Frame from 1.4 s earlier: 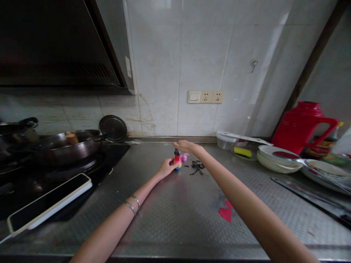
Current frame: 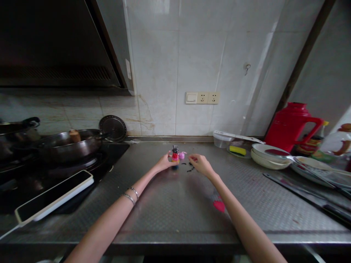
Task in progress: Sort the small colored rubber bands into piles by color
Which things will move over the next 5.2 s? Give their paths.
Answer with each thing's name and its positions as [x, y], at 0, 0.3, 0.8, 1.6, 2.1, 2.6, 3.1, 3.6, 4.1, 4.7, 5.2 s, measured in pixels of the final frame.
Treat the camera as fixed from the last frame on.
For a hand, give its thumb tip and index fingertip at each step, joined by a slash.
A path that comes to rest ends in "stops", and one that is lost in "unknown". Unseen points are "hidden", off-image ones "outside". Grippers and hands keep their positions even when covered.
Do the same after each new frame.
single black rubber band: hidden [168, 166] [168, 165] [175, 146] hidden hidden hidden hidden hidden hidden hidden
left hand: [177, 163]/[175, 153] [166, 158]/[167, 156] [168, 164]/[168, 166] [175, 145]/[176, 144] [178, 155]/[172, 145] [179, 160]/[175, 153] [180, 163]/[178, 158] stops
right hand: [190, 159]/[188, 160] [193, 163]/[191, 163] [195, 164]/[192, 164] [195, 165]/[192, 165] [199, 164]/[195, 157] [202, 160]/[198, 157] [195, 159]/[193, 157] [196, 160]/[192, 158] [196, 160]/[193, 159] [202, 161]/[199, 160] [198, 164]/[194, 162]

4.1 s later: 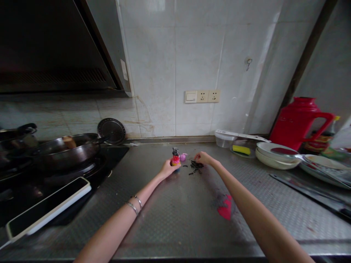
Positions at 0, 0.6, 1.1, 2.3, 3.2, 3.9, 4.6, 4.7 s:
right hand: [198, 162]/[195, 161] [204, 163]/[201, 161] [200, 166]/[195, 164] [209, 172]/[203, 170] [204, 172]/[198, 166] [198, 171]/[193, 166] [198, 169]/[195, 170] [198, 168]/[196, 169]

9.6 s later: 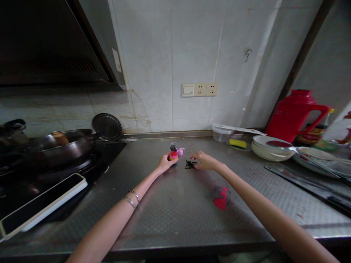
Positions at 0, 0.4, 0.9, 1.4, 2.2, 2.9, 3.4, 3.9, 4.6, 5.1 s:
right hand: [196, 166]/[190, 159] [189, 165]/[188, 160] [191, 167]/[190, 165] [189, 165]/[191, 165] [176, 142]/[176, 140] [173, 145]/[174, 146] [173, 143]/[174, 146] unknown

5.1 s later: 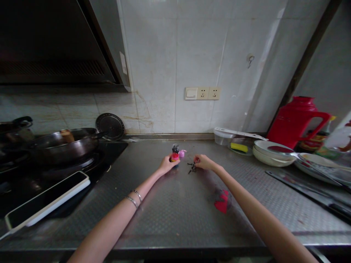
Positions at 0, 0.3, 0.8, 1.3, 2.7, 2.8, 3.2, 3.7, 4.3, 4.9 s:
bunch of black rubber bands: [192, 167] [192, 168] [193, 168] [192, 169] [190, 169] [190, 169] [190, 170] [185, 145] [174, 145] [176, 146]
right hand: [197, 165]/[195, 163] [196, 162]/[192, 160] [196, 162]/[191, 162] [192, 165]/[188, 163] [196, 170]/[191, 169] [195, 170]/[191, 170] [195, 171]/[192, 171] [189, 147]/[186, 147] [176, 145]/[174, 146] [177, 142]/[175, 143]

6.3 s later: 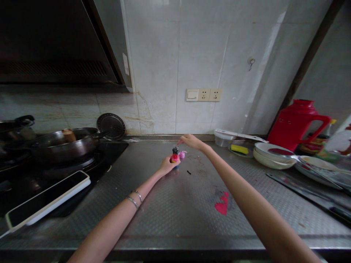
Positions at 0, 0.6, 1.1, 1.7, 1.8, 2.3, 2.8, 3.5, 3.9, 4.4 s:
pink bottle cap: [182, 155] [182, 155] [182, 155] [182, 155] [182, 155] [182, 155] [182, 155] [183, 141] [177, 143] [175, 144]
single black rubber band: [189, 172] [189, 172] [185, 169] [184, 169] [185, 169] [176, 144] hidden hidden hidden hidden
right hand: [181, 138]/[178, 144] [191, 172]/[189, 172] [189, 162]/[185, 161] [187, 171]/[183, 169] [188, 170]/[184, 168] [179, 145]/[176, 144] [181, 154]/[179, 149] [183, 143]/[183, 138] [178, 147]/[175, 138] [178, 146]/[172, 141]

